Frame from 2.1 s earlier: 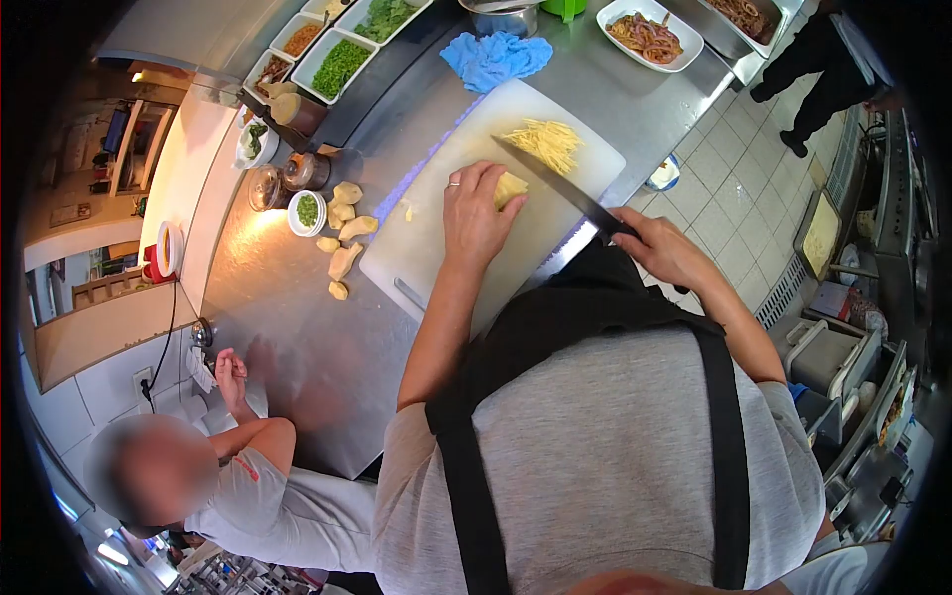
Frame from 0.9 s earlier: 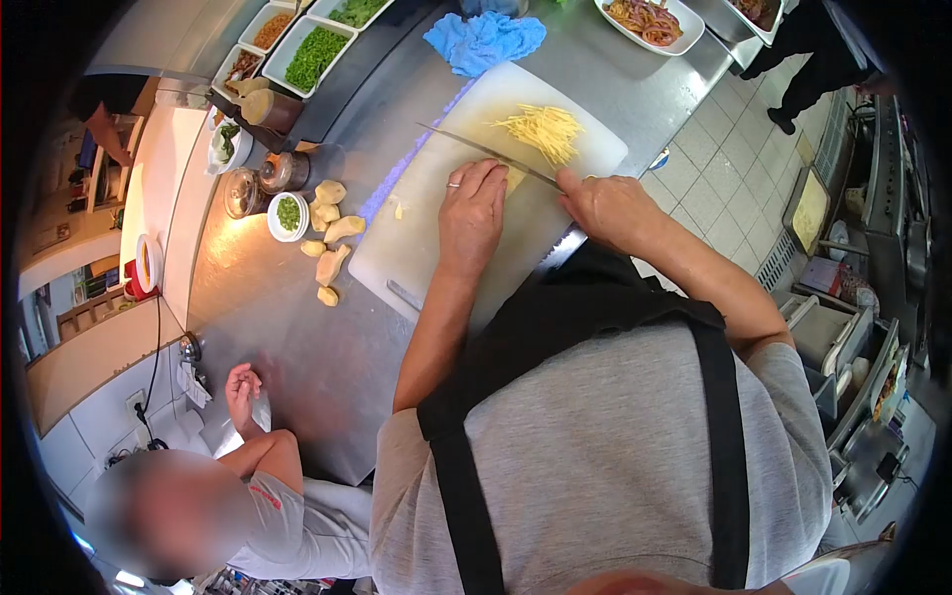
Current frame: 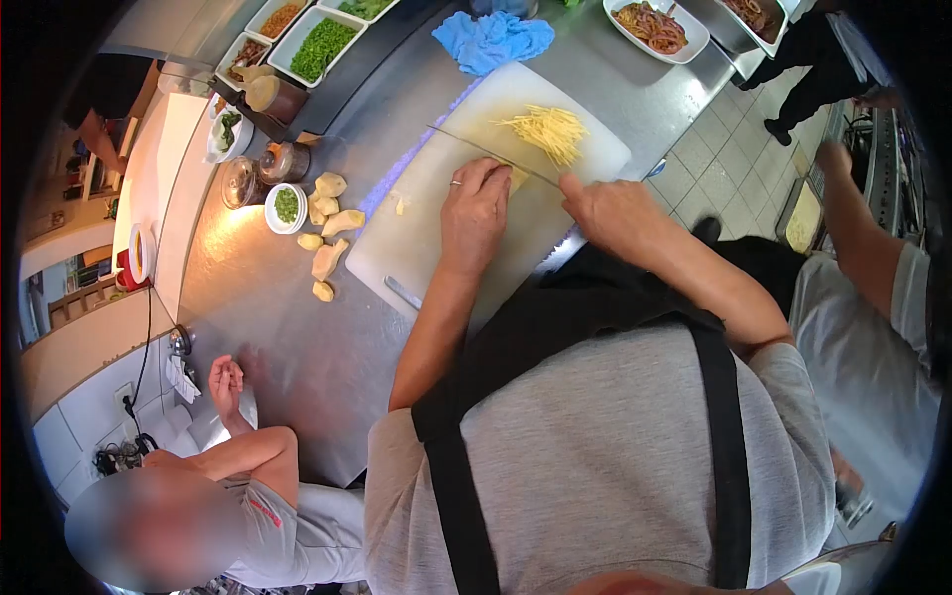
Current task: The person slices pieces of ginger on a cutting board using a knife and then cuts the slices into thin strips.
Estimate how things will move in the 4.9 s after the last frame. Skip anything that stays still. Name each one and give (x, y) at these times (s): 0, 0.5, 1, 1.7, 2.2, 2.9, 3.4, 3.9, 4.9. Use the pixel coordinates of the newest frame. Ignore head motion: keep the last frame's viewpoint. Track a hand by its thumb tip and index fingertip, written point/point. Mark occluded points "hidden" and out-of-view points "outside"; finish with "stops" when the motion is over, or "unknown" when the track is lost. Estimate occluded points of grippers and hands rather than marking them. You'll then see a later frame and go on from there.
left hand: (507, 181)/(507, 170) (506, 181)/(505, 174) (505, 182)/(505, 175) (502, 181)/(503, 177) stops
right hand: (574, 207)/(582, 198) (568, 212)/(581, 201) (572, 210)/(580, 199) (569, 211)/(578, 200) (563, 216)/(574, 205) stops

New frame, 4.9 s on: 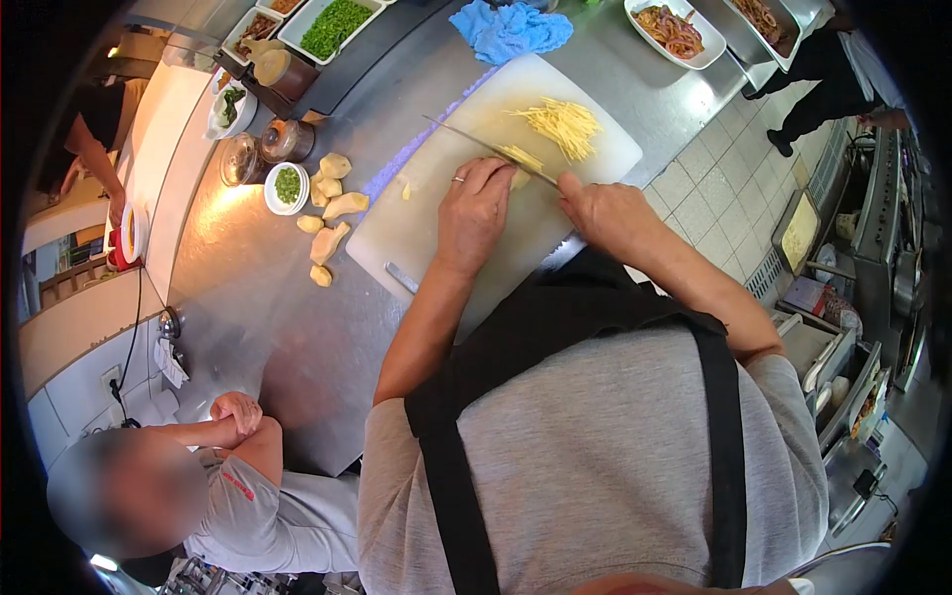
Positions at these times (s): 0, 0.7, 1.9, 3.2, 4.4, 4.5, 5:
chef's knife with black handle: (500, 153) (500, 155) (509, 166) (504, 156) (548, 150) (543, 155) (512, 169)
bunch of thin ginger strips: (524, 156) (524, 156) (524, 156) (526, 156) (552, 135) stops
right hand: (568, 208)/(580, 196) (569, 208)/(580, 202) (569, 218)/(583, 208) (562, 197)/(573, 187) (592, 207)/(604, 193) (592, 212)/(606, 199) (573, 222)/(585, 213)

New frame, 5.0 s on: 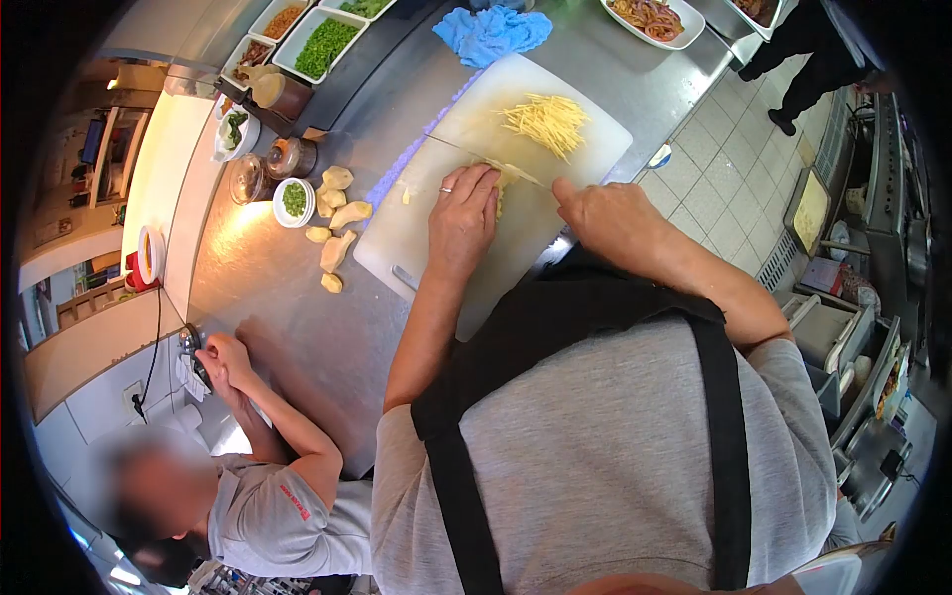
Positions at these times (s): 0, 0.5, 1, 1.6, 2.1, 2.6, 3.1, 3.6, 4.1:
chef's knife with black handle: (501, 165) (491, 167) (483, 163) (481, 163) (492, 169) (486, 170) (488, 171) (484, 170) (479, 171)
right hand: (566, 211)/(577, 200) (557, 208)/(569, 199) (561, 206)/(567, 197) (547, 205)/(558, 195) (555, 209)/(565, 199) (547, 209)/(558, 199) stops

